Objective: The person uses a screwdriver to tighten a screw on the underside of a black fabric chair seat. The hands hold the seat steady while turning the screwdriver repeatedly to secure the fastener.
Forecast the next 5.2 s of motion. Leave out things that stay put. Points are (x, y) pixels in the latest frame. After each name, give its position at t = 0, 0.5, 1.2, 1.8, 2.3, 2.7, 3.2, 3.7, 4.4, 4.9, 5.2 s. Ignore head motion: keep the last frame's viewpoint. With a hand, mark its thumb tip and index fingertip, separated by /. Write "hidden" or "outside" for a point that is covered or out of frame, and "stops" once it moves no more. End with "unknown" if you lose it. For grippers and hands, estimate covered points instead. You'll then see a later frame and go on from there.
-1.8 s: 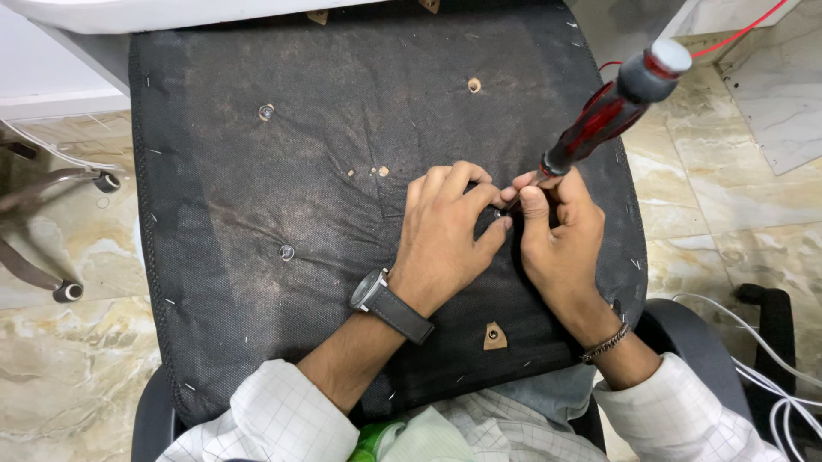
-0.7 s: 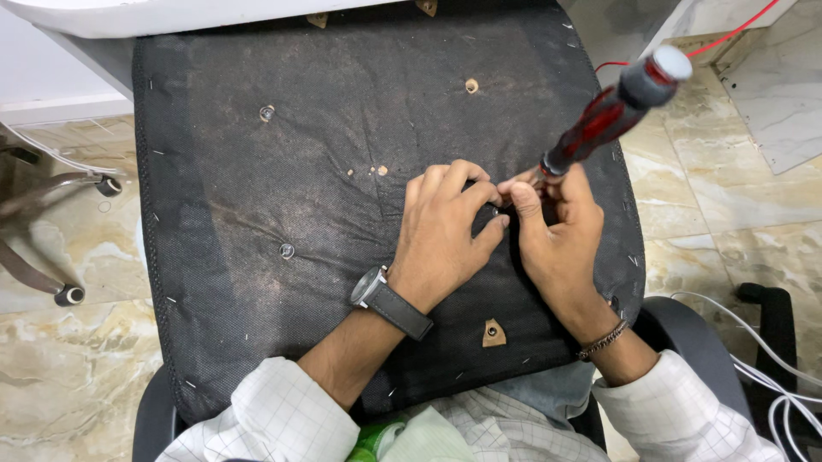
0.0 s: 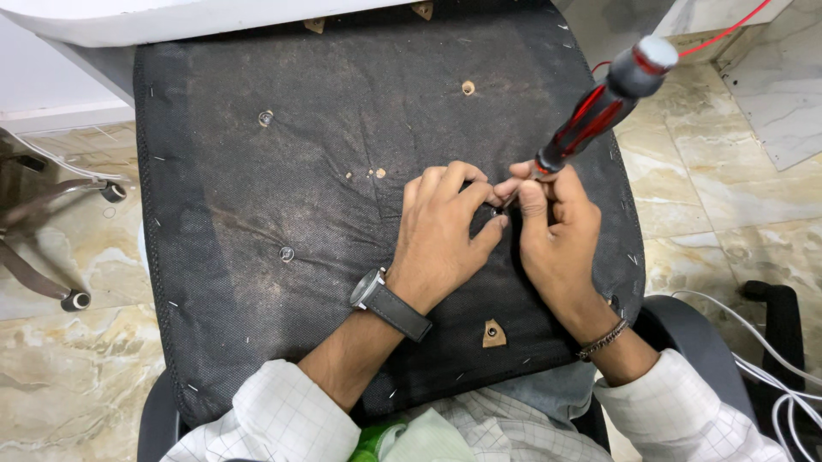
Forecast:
red and black screwdriver: (592, 118) (594, 139) (571, 152) (576, 135) (577, 112) (592, 122) (589, 128) (571, 145) (592, 131) (576, 141) (587, 114)
right hand: (524, 179)/(518, 173) (511, 187)/(528, 184) (509, 189)/(518, 187) (509, 186)/(518, 184) (516, 179)/(518, 181) (521, 179)/(519, 170) (517, 181)/(515, 173) (504, 188)/(522, 183) (512, 182)/(520, 185) (508, 188)/(521, 183) (519, 179)/(513, 176)

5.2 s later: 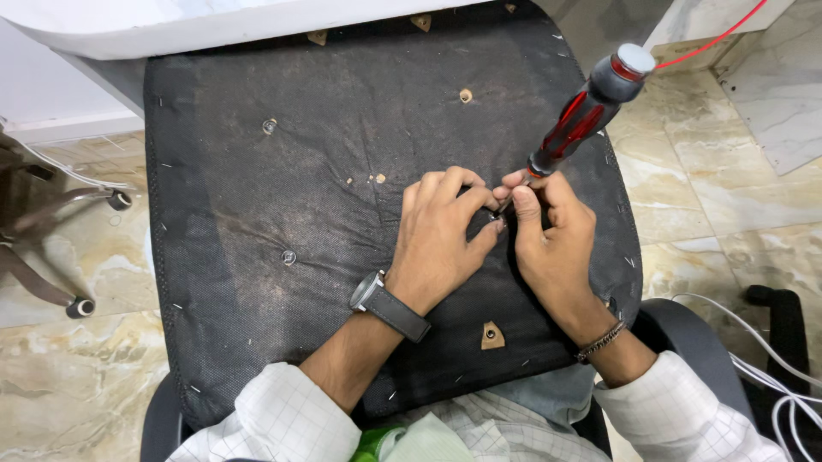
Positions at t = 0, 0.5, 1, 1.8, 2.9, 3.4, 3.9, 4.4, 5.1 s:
red and black screwdriver: (581, 121) (586, 135) (592, 119) (599, 126) (602, 138) (591, 126) (598, 142) (594, 148) (597, 131)

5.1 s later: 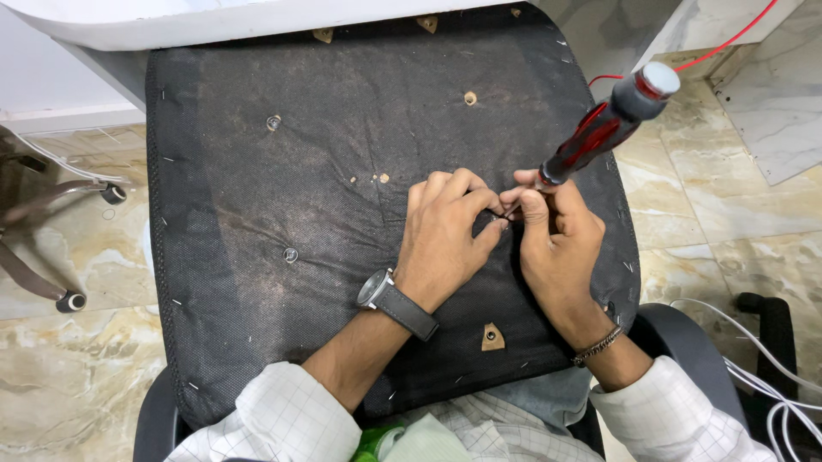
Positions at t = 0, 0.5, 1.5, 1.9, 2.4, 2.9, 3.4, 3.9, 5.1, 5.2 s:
red and black screwdriver: (595, 133) (587, 121) (602, 145) (617, 139) (608, 134) (604, 137) (621, 146) (595, 143) (537, 162) (530, 160)
long silver screw: hidden hidden hidden hidden hidden (416, 213) (418, 200) (428, 199) (431, 217) (431, 217)
left hand: (502, 224)/(497, 210) (501, 223)/(497, 208) (500, 218)/(493, 203) (493, 226)/(489, 201) (493, 234)/(485, 210) (394, 187)/(416, 154) (417, 209)/(426, 190) (435, 208)/(436, 193) (458, 218)/(458, 186) (471, 219)/(468, 192)
right hand: (527, 187)/(520, 176) (524, 185)/(517, 183) (520, 189)/(517, 185) (526, 183)/(527, 180) (519, 189)/(519, 184) (515, 191)/(516, 187) (518, 187)/(520, 181) (508, 188)/(509, 186) (487, 198)/(493, 199) (491, 198)/(494, 201)

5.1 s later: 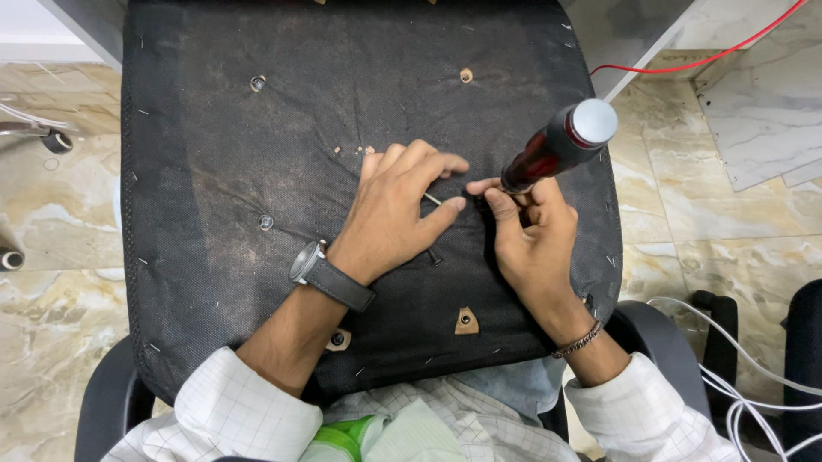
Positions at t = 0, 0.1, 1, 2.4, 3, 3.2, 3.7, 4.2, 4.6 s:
red and black screwdriver: (546, 155) (537, 153) (602, 117) (569, 107) (579, 113) (575, 122) (577, 111) (586, 123) (540, 137)
left hand: (462, 206)/(463, 174) (475, 208)/(473, 180) (496, 210)/(487, 190) (489, 201)/(480, 193) (503, 200)/(501, 135) (493, 201)/(504, 146) (492, 207)/(501, 174) (492, 211)/(497, 185) (488, 212)/(498, 177)
right hand: (492, 187)/(498, 190) (495, 188)/(497, 192) (506, 178)/(504, 174) (498, 178)/(496, 175) (507, 177)/(504, 172) (500, 182)/(503, 172) (507, 179)/(501, 165) (512, 183)/(505, 164) (493, 186)/(507, 179)

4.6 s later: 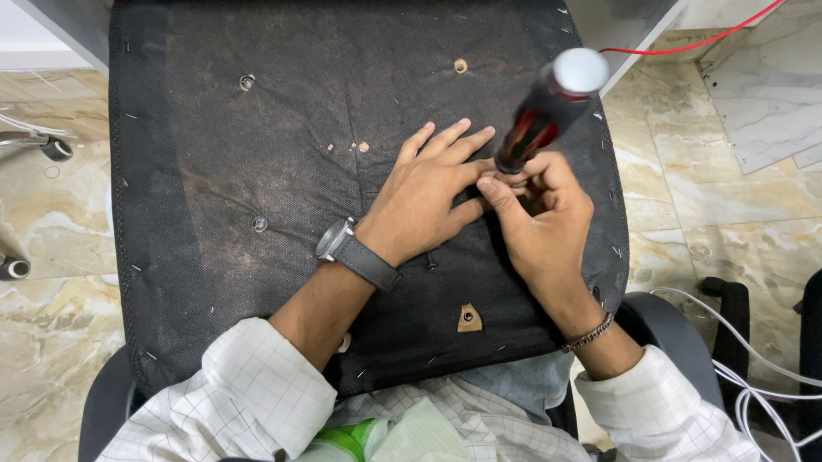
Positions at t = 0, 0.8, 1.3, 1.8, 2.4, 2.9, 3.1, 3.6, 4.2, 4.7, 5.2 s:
red and black screwdriver: (536, 126) (562, 118) (596, 87) (554, 112) (582, 89) (574, 93) (582, 97) (534, 122) (584, 88) (556, 108) (565, 104)
left hand: (485, 205)/(494, 169) (490, 202)/(487, 178) (494, 209)/(485, 185) (488, 205)/(485, 177) (490, 194)/(491, 153) (495, 197)/(491, 162) (494, 199)/(489, 166) (491, 205)/(490, 165) (495, 203)/(490, 168) (496, 202)/(490, 167) (495, 201)/(491, 174)
right hand: (489, 178)/(503, 170) (494, 176)/(510, 169) (503, 169)/(501, 161) (494, 177)/(506, 178) (498, 170)/(509, 170) (495, 172)/(510, 169) (505, 175)/(498, 169) (488, 184)/(495, 180) (508, 169)/(511, 174) (496, 179)/(509, 178) (490, 179)/(510, 175)

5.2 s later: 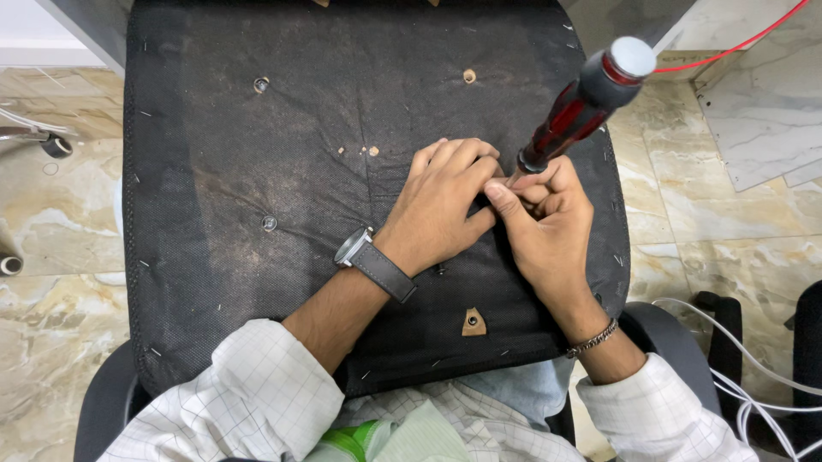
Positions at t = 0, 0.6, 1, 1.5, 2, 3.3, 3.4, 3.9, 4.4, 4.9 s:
red and black screwdriver: (572, 115) (575, 106) (595, 94) (567, 113) (611, 122) (584, 87) (624, 86) (671, 105) (632, 113) (613, 126)
left hand: (499, 207)/(496, 181) (501, 208)/(498, 178) (502, 208)/(496, 178) (500, 206)/(494, 172) (498, 205)/(500, 179) (502, 219)/(499, 183) (507, 218)/(499, 179) (519, 224)/(483, 195) (504, 217)/(491, 189) (503, 217)/(480, 200)
right hand: (496, 186)/(515, 182) (496, 185)/(513, 179) (512, 179)/(500, 178) (506, 187)/(496, 184) (500, 183)/(520, 171) (509, 178)/(515, 175) (529, 176)/(536, 172) (546, 166)/(550, 166) (520, 177)/(525, 171) (516, 176)/(515, 175)

